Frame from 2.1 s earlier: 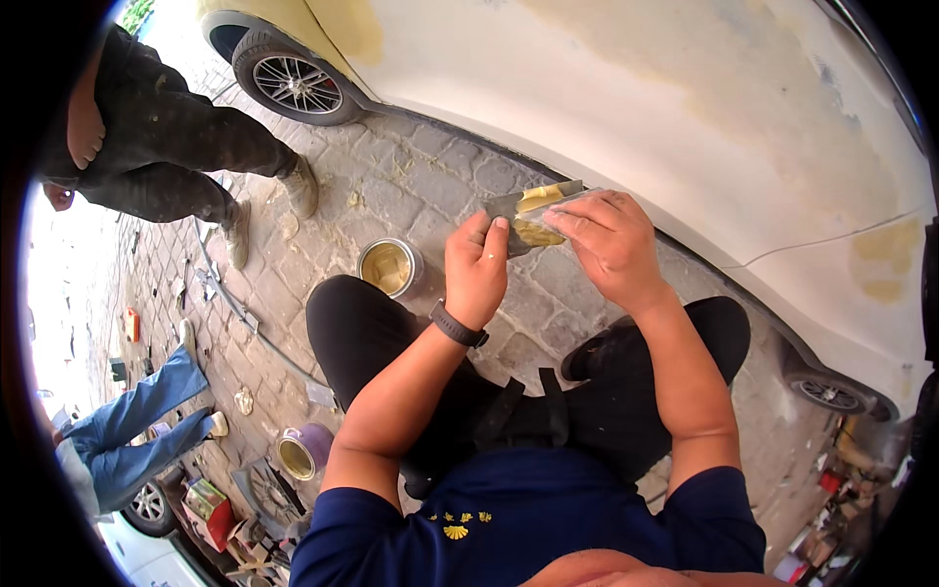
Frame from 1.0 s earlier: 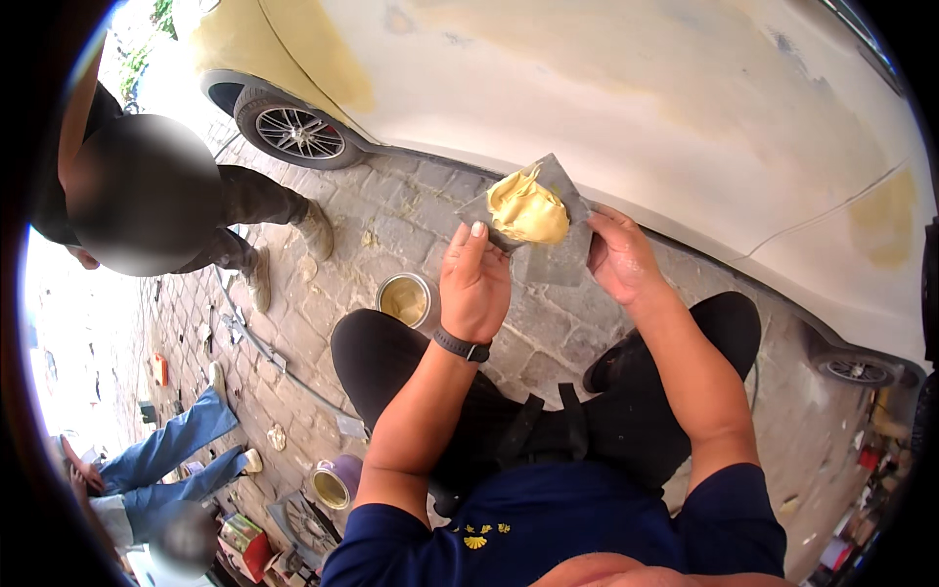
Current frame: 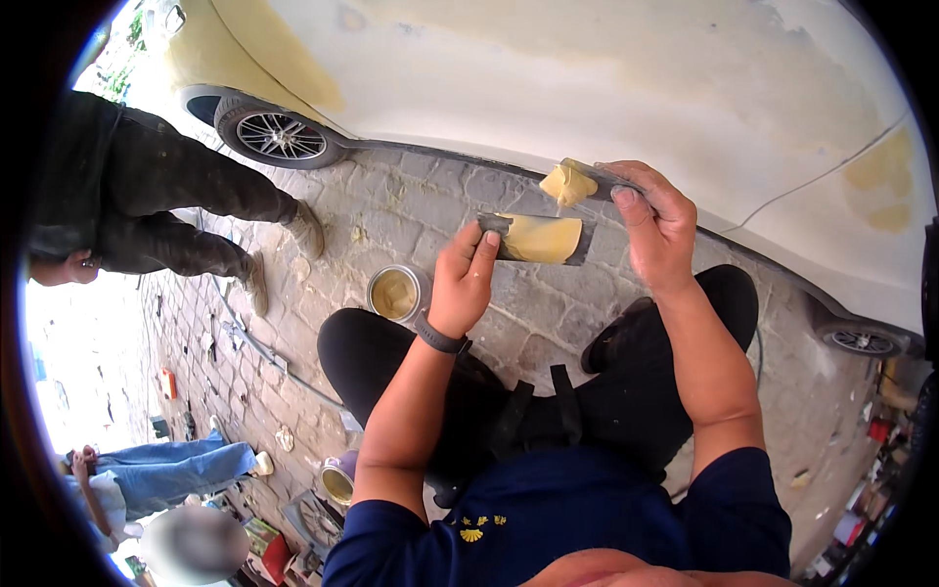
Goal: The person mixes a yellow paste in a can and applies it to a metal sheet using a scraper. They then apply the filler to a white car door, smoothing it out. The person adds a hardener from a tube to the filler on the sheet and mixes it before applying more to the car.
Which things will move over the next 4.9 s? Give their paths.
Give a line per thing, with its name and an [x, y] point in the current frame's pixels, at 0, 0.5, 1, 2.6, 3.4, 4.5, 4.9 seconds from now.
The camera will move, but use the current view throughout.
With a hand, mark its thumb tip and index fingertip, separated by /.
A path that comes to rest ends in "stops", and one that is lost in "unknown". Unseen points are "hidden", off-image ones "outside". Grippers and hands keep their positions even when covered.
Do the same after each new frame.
narrow metal putty scraper: [537, 239] [481, 210] [497, 221] [534, 291] [489, 214] [517, 228] [470, 203]
wide metal putty scraper: [599, 181] [575, 216] [542, 221] [539, 234] [564, 209] [575, 207] [557, 205]
left hand: [494, 235]/[501, 235] [440, 221]/[454, 218] [484, 242]/[490, 249] [503, 254]/[495, 270] [454, 222]/[471, 227] [481, 217]/[487, 226] [438, 214]/[455, 214]
right hand: [615, 192]/[599, 168] [587, 205]/[582, 196] [556, 192]/[547, 192] [546, 202]/[531, 214] [584, 183]/[575, 186] [594, 185]/[590, 177] [571, 199]/[561, 180]

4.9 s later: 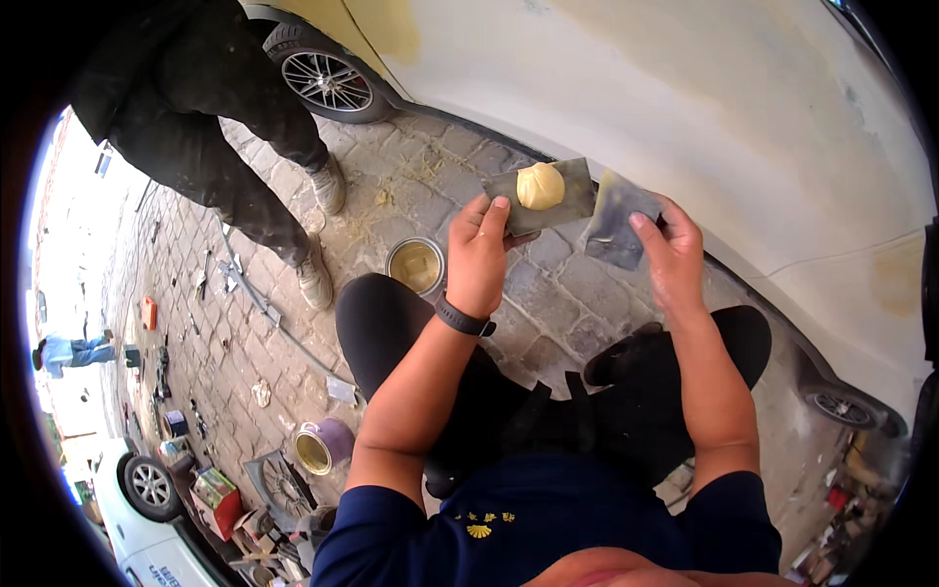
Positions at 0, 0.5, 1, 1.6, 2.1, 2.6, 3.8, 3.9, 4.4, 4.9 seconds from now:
narrow metal putty scraper: [540, 197] [545, 205] [553, 212] [561, 213] [568, 216] [564, 215] [560, 184] [566, 188] [593, 199] [601, 253]
wide metal putty scraper: [621, 220] [587, 225] [571, 235] [594, 215] [591, 219] [592, 213] [594, 234] [583, 235] [625, 211] [670, 232]
left hand: [505, 199]/[520, 204] [513, 209]/[528, 215] [527, 218]/[543, 216] [536, 222]/[548, 232] [539, 226]/[548, 239] [538, 226]/[539, 250] [523, 201]/[537, 198] [534, 214]/[545, 207] [564, 241]/[585, 211] [562, 230]/[560, 248]
right hand: [636, 219]/[630, 198] [596, 258]/[577, 241] [595, 256]/[574, 239] [606, 241]/[590, 226] [613, 235]/[597, 218] [608, 230]/[592, 215] [630, 208]/[613, 197] [620, 208]/[602, 200] [654, 201]/[649, 204] [683, 241]/[668, 220]

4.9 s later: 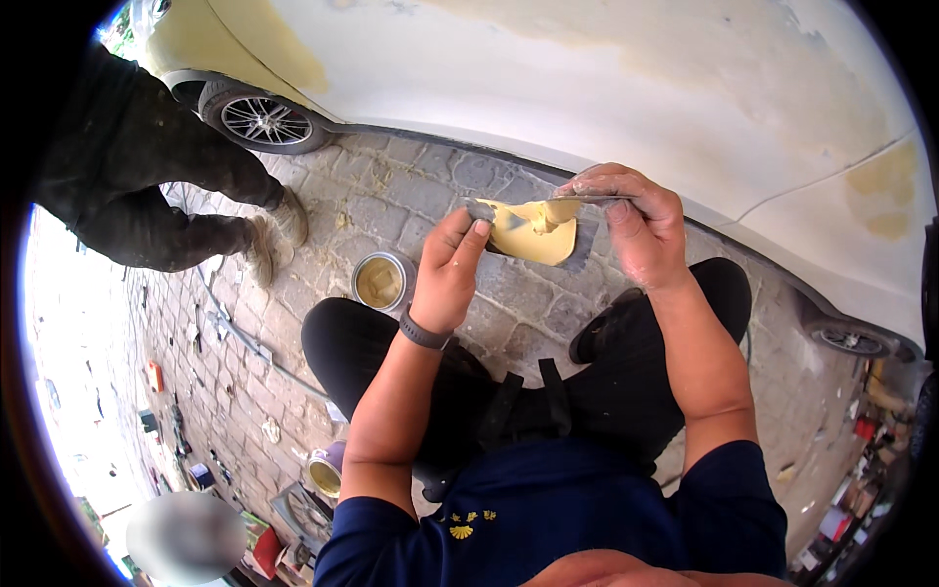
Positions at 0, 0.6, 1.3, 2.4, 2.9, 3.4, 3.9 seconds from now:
narrow metal putty scraper: [533, 235] [477, 193] [528, 246] [480, 210] [527, 244] [467, 204] [470, 196]
wide metal putty scraper: [587, 200] [578, 177] [543, 186] [539, 204] [592, 161] [565, 204] [498, 222]
left hand: [486, 221]/[489, 239] [438, 211]/[453, 200] [507, 248]/[511, 253] [462, 228]/[475, 222] [484, 235]/[491, 251] [424, 210]/[441, 205] [440, 216]/[453, 212]
right hand: [605, 205]/[582, 187] [600, 154]/[594, 168] [566, 161]/[562, 179] [559, 175]/[557, 196] [600, 173]/[591, 161] [575, 191]/[577, 186] [518, 251]/[488, 234]

